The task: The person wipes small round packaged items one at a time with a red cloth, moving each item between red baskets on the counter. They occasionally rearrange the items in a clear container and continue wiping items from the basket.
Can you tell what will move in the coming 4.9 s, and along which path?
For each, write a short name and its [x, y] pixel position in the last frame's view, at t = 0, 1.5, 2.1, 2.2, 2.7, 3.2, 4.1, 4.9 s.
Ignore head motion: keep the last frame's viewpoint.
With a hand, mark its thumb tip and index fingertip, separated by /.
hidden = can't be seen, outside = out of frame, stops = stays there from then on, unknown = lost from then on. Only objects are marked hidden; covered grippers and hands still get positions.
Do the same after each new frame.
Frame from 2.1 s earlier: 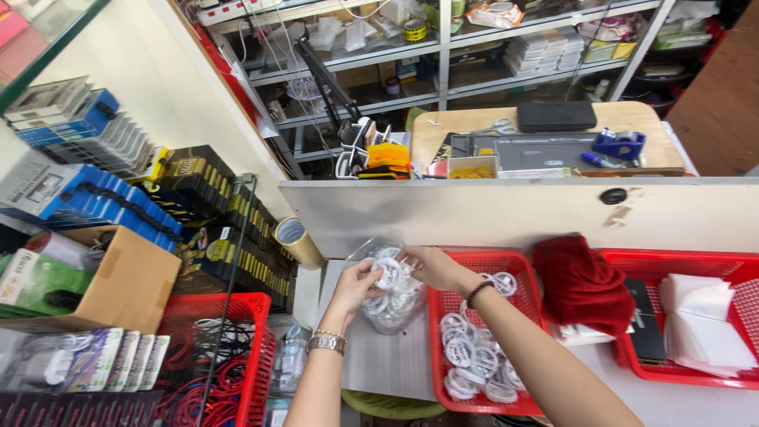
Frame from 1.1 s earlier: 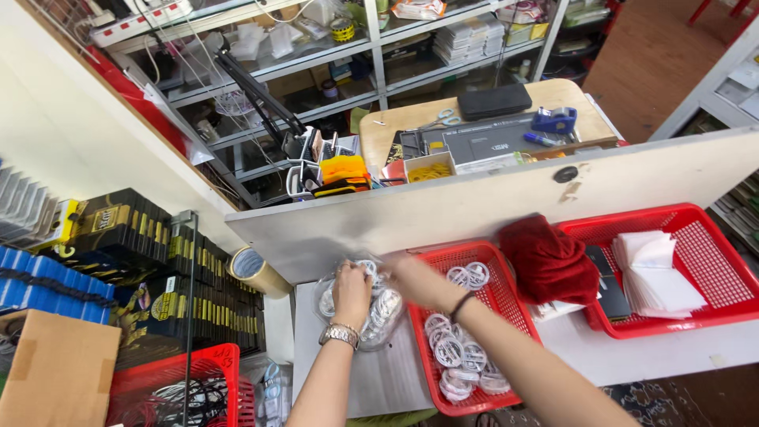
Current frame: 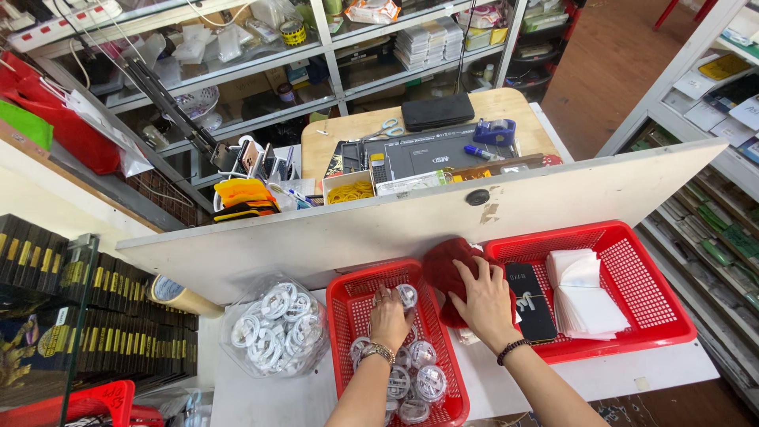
red cloth: [457, 273] [413, 279] [423, 272] [431, 273] [407, 307] [499, 301] [481, 290] [481, 290]
packaged white cable coil: [385, 297] [380, 279] [396, 271] [397, 275] [374, 300] [356, 320] [267, 292] [297, 287]
left hand: [408, 310]/[393, 287] [391, 281]/[396, 270] [415, 278]/[418, 270] [412, 279]/[418, 273] [392, 279]/[403, 284] [358, 299]/[361, 296] [279, 288]/[270, 283] [315, 296]/[307, 271]
right hand: [452, 295]/[456, 260] [413, 262]/[432, 254] [419, 264]/[435, 249] [435, 247]/[454, 237] [411, 292]/[418, 262] [435, 269]/[440, 241] [336, 279]/[342, 267] [323, 301]/[324, 291]

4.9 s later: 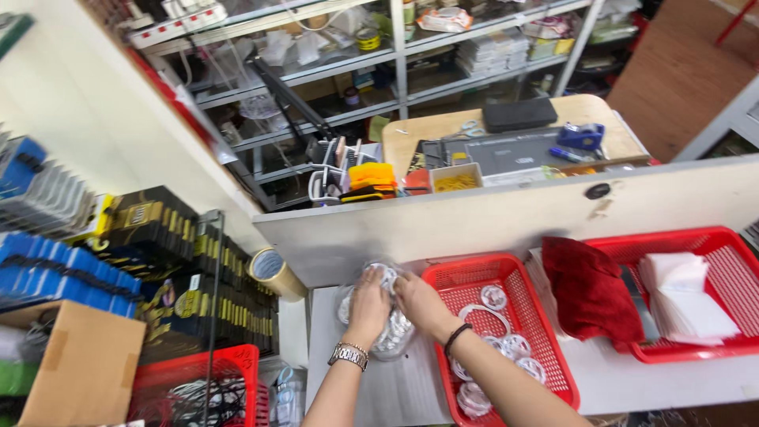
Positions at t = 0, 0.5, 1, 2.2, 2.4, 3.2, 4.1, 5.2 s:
red cloth: [589, 291] [563, 281] [548, 285] [493, 262] [496, 275] [565, 271] stops
packaged white cable coil: [492, 297] [487, 299] [495, 328] hidden hidden [378, 276] [370, 276] [370, 276]
left hand: [388, 289]/[380, 264] [486, 296]/[476, 286] [491, 340]/[484, 332] [481, 295]/[475, 268] [486, 283]/[489, 268] [383, 275]/[371, 260] [394, 322]/[388, 316] [478, 290]/[486, 282]
right hand: [396, 294]/[397, 285] [546, 302]/[573, 251] [536, 300]/[545, 261] [489, 255]/[497, 241] [498, 266]/[508, 241] [399, 283]/[388, 262] [381, 294]/[378, 289] [501, 294]/[506, 269]

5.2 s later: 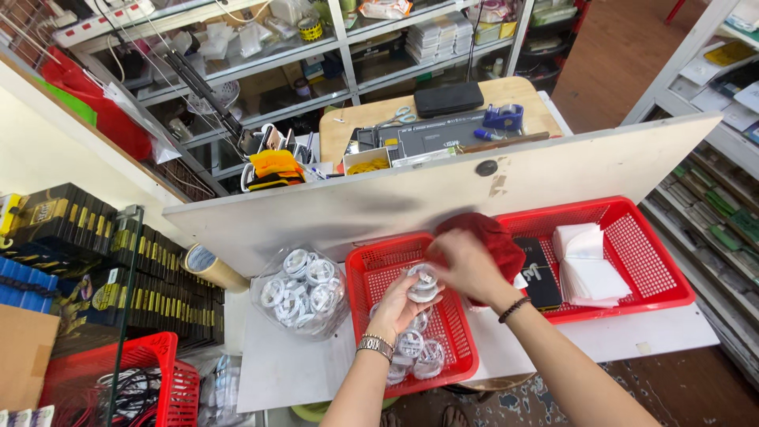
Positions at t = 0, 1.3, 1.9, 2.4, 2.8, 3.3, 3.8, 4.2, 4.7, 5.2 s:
red cloth: [489, 243] [423, 236] [434, 228] [451, 239] [491, 248] [494, 258] [494, 258] [479, 257] [474, 259] [492, 254]
pair of packaged white cable coils: [422, 282] [440, 285] [450, 265] [432, 261] [379, 261] [296, 275] [311, 275] [303, 289] [303, 289] hidden
loosely looped white cable: [404, 299] [404, 299] [404, 299] [404, 299] [404, 299] [404, 299] [404, 299] [404, 299] [416, 304] [396, 251]
left hand: [417, 271]/[427, 263] [411, 251]/[415, 241] [460, 273]/[440, 246] [436, 268]/[433, 250] [382, 261]/[380, 248] [295, 281]/[278, 260] [332, 301]/[323, 267] [396, 287]/[396, 267] [407, 295]/[402, 279] [378, 251]/[384, 246]
right hand: [432, 273]/[438, 249] [425, 247]/[444, 224] [442, 247]/[455, 216] [450, 230]/[463, 211] [425, 237]/[434, 214] [313, 281]/[320, 259] [335, 287]/[332, 272] [465, 248]/[483, 213] [473, 280]/[481, 238] [423, 248]/[416, 240]

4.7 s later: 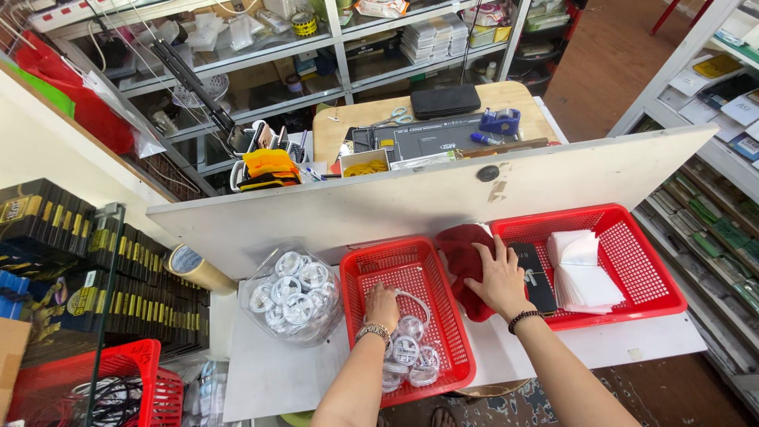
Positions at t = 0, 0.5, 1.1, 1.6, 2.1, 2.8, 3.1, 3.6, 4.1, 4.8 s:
red cloth: [468, 263] [487, 259] [467, 249] [428, 243] [432, 261] [446, 292] [441, 262] [478, 263] stops
loosely looped white cable: [409, 308] [392, 256] [384, 235] [405, 252] [388, 270] [376, 262] [385, 251] [340, 245] [297, 261] [292, 263]
left hand: [399, 298]/[394, 282] [372, 254]/[377, 249] [377, 247]/[385, 239] [406, 258]/[417, 250] [390, 262]/[398, 249] [362, 232]/[370, 233] [357, 219]/[369, 223] [306, 229]/[321, 228] [273, 252]/[264, 253] [334, 264]/[324, 248]
right hand: [467, 284]/[475, 242] [418, 252]/[410, 244] [461, 245]/[476, 222] [431, 234]/[444, 213] [418, 246]/[420, 227] [424, 259]/[427, 241] [436, 233]/[439, 216] [412, 230]/[403, 238] [320, 250]/[323, 245] [386, 222]/[383, 215]

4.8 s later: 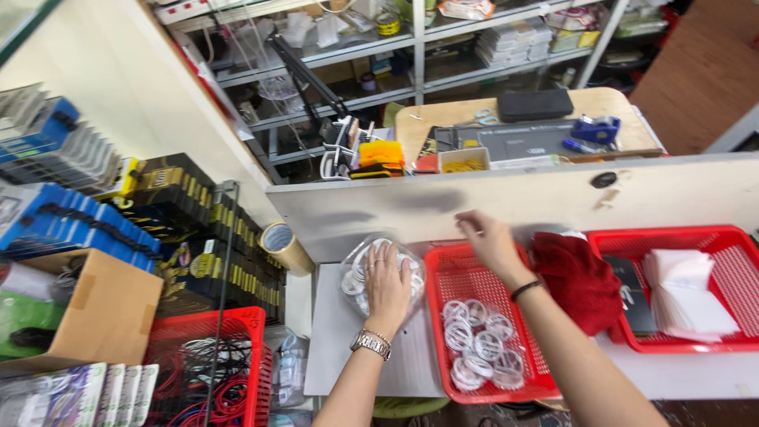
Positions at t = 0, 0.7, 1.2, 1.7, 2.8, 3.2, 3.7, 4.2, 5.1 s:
red cloth: [578, 280] [551, 279] [514, 237] [500, 255] [564, 266] [555, 274] [555, 274] [533, 281] [554, 268]
packaged white cable coil: [455, 313] [441, 311] [482, 275] [474, 259] [406, 270] [362, 291] [384, 283] hidden hidden
packaged white cable coil: hidden hidden hidden hidden [465, 308] [465, 308] [465, 308] [467, 315] [490, 277]
left hand: [409, 261]/[399, 243] [448, 302]/[444, 292] [478, 280]/[480, 264] [463, 257]/[458, 240] [411, 264]/[399, 253] [340, 273]/[339, 267] [369, 274]/[366, 264] [463, 323]/[472, 294] [479, 278]/[463, 242]
right hand: [464, 224]/[460, 217] [543, 278]/[559, 253] [502, 238]/[511, 231] [512, 243]/[494, 238] [485, 254]/[497, 230] [369, 285]/[370, 270] [413, 256]/[410, 249] [537, 299]/[540, 261] [521, 253]/[541, 232]

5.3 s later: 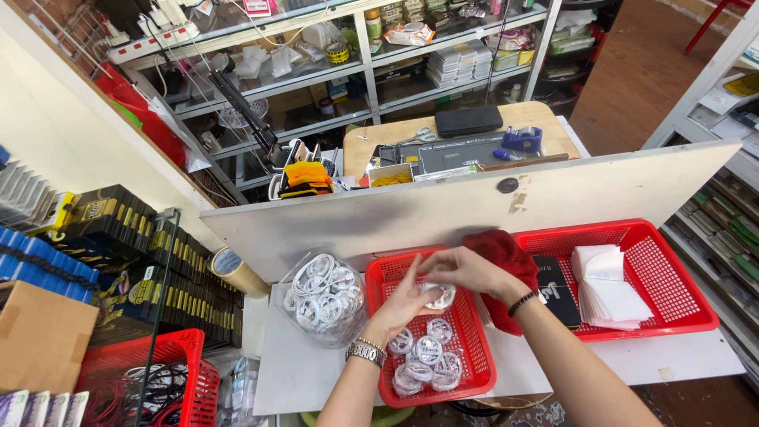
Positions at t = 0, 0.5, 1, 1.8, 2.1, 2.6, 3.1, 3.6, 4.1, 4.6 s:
red cloth: [504, 270] [504, 270] [504, 270] [498, 268] [483, 278] [450, 265] [434, 262] [477, 256] [498, 269] [498, 269]
packaged white cable coil: [439, 294] [409, 268] [342, 290] [333, 309] [333, 309] [333, 309] [333, 309] hidden hidden hidden
packaged white cable coil: [401, 340] [401, 340] [401, 340] [401, 340] [400, 343] [431, 298] [418, 293] [341, 282] [345, 287] [349, 289]
left hand: [437, 290]/[421, 253] [413, 270]/[411, 249] [348, 287]/[346, 277] [388, 283]/[386, 284] [429, 347]/[432, 334] [429, 295]/[436, 283] [403, 275]/[421, 269] [351, 281]/[344, 276] [351, 288]/[346, 280] [358, 290]/[365, 280]
right hand: [432, 280]/[424, 274] [445, 259]/[421, 263] [377, 287]/[376, 273] [479, 269]/[492, 249] [487, 290]/[500, 262] [445, 260]/[458, 253] [437, 258]/[450, 244] [472, 276]/[489, 236] [435, 276]/[438, 249] [442, 324]/[439, 309]

